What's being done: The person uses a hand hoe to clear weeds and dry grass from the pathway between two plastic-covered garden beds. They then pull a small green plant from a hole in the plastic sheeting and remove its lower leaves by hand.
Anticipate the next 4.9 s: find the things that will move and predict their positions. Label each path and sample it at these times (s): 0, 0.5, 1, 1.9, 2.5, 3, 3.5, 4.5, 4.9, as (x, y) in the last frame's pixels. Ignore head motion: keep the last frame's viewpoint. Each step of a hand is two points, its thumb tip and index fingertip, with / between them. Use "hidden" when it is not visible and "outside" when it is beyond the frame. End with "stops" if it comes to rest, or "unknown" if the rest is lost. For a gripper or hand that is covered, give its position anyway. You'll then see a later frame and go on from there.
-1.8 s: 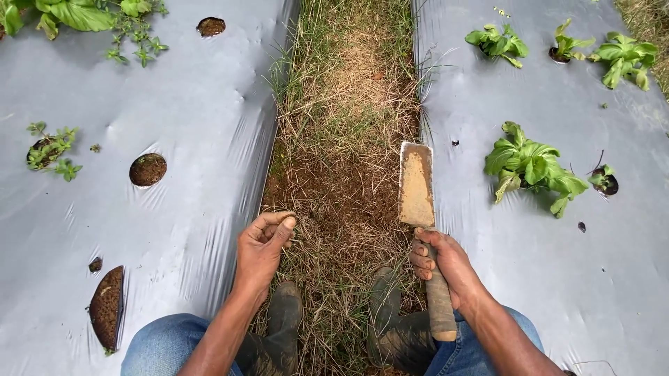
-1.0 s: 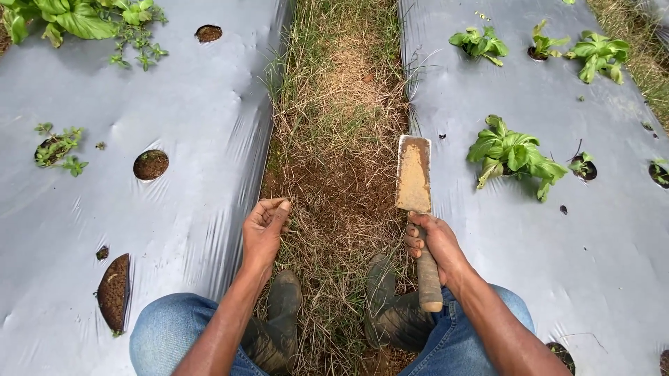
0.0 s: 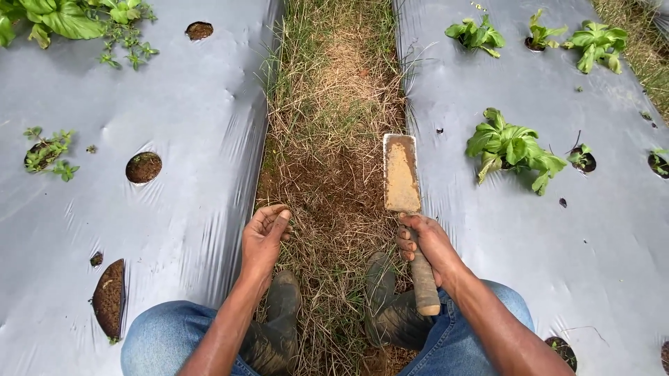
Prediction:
hand hoe with wooden handle: (410, 217) (408, 218) (408, 219) (407, 218) (408, 217) (408, 215) (420, 242) (333, 319) (324, 311)
left hand: (287, 214)/(284, 208) (290, 216)/(287, 209) (294, 218)/(290, 211) (290, 216)/(282, 213) (285, 212)/(283, 213) (283, 212)/(283, 212) (283, 261)/(283, 256) (284, 331)/(281, 323) (291, 313)/(286, 305)
right hand: (405, 220)/(403, 221) (404, 220)/(401, 221) (403, 221)/(401, 221) (402, 219)/(400, 220) (402, 219)/(401, 220) (403, 218)/(402, 219) (410, 242)/(405, 245) (324, 319)/(322, 318) (321, 314)/(315, 315)

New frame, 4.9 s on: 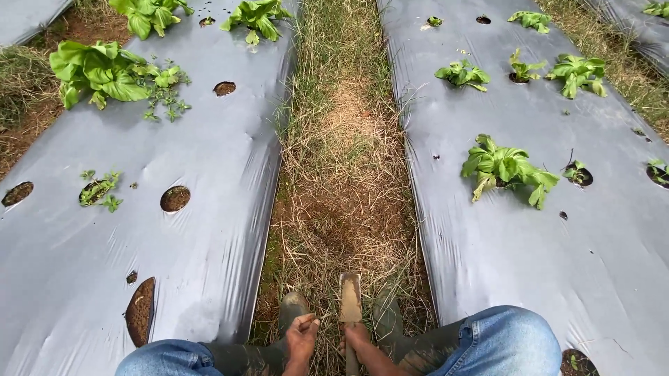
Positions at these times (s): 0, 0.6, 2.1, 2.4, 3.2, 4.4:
hand hoe with wooden handle: (351, 324) (369, 312) (362, 295) (364, 263) (254, 187) (230, 200)
left hand: (319, 323)/(315, 316) (357, 303)/(359, 305) (362, 320)/(358, 328) (367, 304)/(364, 306) (249, 243)/(240, 244) (231, 244)/(230, 251)
right hand: (348, 326)/(343, 328) (365, 325)/(364, 333) (373, 319)/(365, 319) (374, 319)/(367, 320) (459, 241)/(453, 248) (475, 232)/(472, 236)

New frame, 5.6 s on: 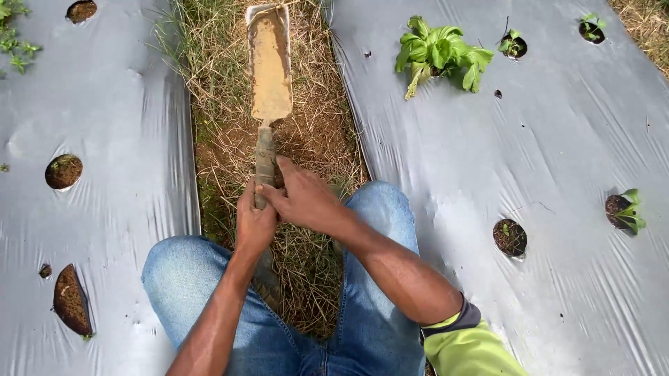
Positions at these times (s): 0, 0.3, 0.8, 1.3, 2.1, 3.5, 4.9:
hand hoe with wooden handle: (267, 123) (275, 138) (358, 103) (338, 118) (249, 84) (177, 66) (196, 85)
small green weed sprig: hidden hidden hidden hidden (349, 113) (227, 140) (227, 153)
left hand: (273, 192)/(279, 187) (288, 188)/(287, 188) (361, 152)/(356, 145) (344, 158)/(341, 155) (269, 141)/(268, 142) (205, 125)/(189, 124) (216, 146)/(206, 142)
right hand: (268, 187)/(274, 162) (382, 118)/(377, 106) (427, 83)/(444, 72) (444, 68)/(447, 60) (351, 117)/(349, 123) (245, 136)/(233, 133) (251, 150)/(235, 144)

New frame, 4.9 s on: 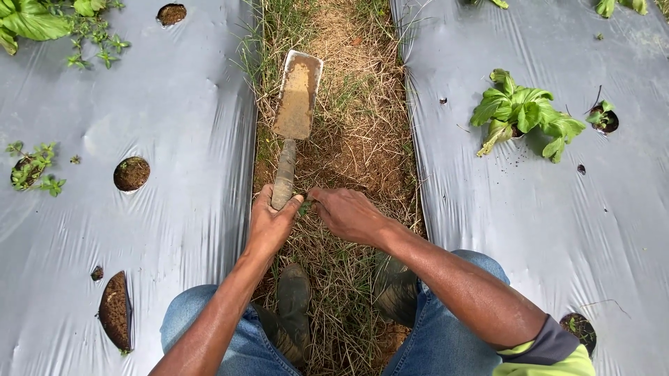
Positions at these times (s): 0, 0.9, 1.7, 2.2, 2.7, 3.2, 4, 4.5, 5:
hand hoe with wooden handle: (291, 138) (279, 137) (295, 140) (305, 145) (298, 144) (250, 131) (339, 176) (322, 169) (300, 187)
small green weed sprig: (304, 207) (296, 208) (309, 207) (307, 210) (303, 217) (268, 212) hidden hidden hidden
left hand: (298, 201)/(287, 193) (292, 199)/(282, 191) (301, 204)/(291, 196) (302, 207)/(293, 199) (301, 206)/(293, 201) (267, 195)/(258, 185) (332, 245)/(323, 221) (267, 258)/(265, 236) (197, 282)/(197, 267)
right hand: (328, 207)/(311, 196) (334, 209)/(322, 202) (327, 205)/(322, 205) (318, 200)/(311, 194) (325, 206)/(303, 194) (341, 222)/(321, 209) (330, 176)/(330, 177) (309, 169)/(312, 170) (300, 207)/(303, 206)

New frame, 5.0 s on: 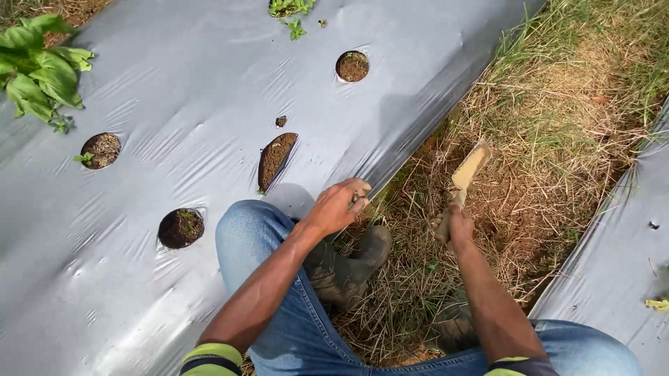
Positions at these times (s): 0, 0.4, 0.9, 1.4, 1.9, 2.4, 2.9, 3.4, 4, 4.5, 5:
hand hoe with wooden handle: (460, 192) (442, 222) (454, 224) stops
tiny green seedling: (84, 159) (84, 159) (84, 159) (71, 162) (207, 164) (382, 176) (409, 163) (410, 163) (417, 162) (420, 165) (421, 168)
left hand: (361, 200)/(367, 188) (242, 165)/(245, 156) (94, 179)/(68, 176) (95, 160)/(94, 161) (225, 159)/(224, 155) (387, 179)/(390, 176) (405, 169)/(399, 168) (400, 166)/(396, 175) (404, 170)/(402, 181) (407, 174)/(406, 174) (409, 181)/(409, 175)
right hand: (446, 208)/(444, 207) (428, 232)/(441, 235) (238, 174)/(230, 160) (205, 181)/(193, 158) (250, 175)/(246, 156) (393, 189)/(396, 194) (427, 182)/(413, 178) (410, 175)/(411, 174) (422, 174)/(415, 176) (424, 174)/(418, 177) (423, 175)/(420, 180)

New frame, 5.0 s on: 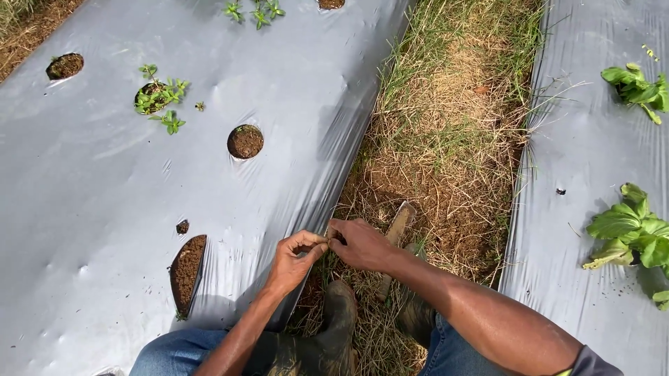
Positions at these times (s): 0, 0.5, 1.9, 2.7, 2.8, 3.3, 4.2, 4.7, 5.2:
sprawling small-leaved weed: (161, 96) (161, 96) (161, 96) (161, 96) (161, 96) (161, 96) (161, 96) (140, 148) (139, 153)
left hand: (328, 246)/(326, 240) (330, 250)/(329, 246) (332, 250)/(330, 246) (300, 246)/(301, 237) (274, 226)/(274, 213) (161, 186)/(123, 183) (152, 184)/(108, 185) stops
right hand: (335, 244)/(335, 250) (337, 245)/(337, 252) (335, 245)/(340, 249) (352, 244)/(347, 237) (348, 237)/(344, 223) (277, 181)/(275, 154) (162, 151)/(149, 123) (158, 137)/(140, 127) (152, 154)/(136, 138)

